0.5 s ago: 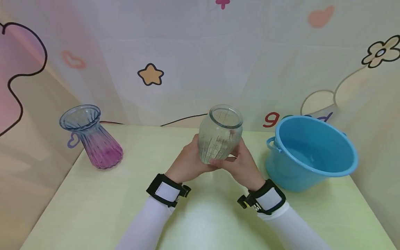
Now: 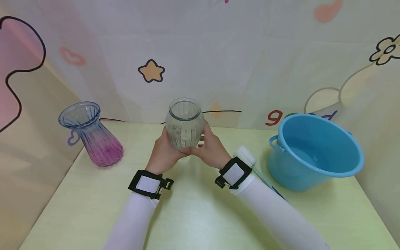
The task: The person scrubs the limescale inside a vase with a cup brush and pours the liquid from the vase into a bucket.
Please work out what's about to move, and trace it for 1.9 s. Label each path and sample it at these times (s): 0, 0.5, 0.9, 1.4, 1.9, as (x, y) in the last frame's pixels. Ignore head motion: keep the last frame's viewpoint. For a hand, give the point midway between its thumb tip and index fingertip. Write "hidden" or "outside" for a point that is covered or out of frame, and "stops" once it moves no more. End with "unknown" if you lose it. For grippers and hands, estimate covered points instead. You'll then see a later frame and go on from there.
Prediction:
clear ribbed glass vase: (184, 125) (155, 117) (139, 118) (132, 120) hidden
left hand: (189, 137) (163, 130) (148, 129) (142, 130) unknown
right hand: (192, 132) (167, 124) (154, 122) (150, 121) unknown

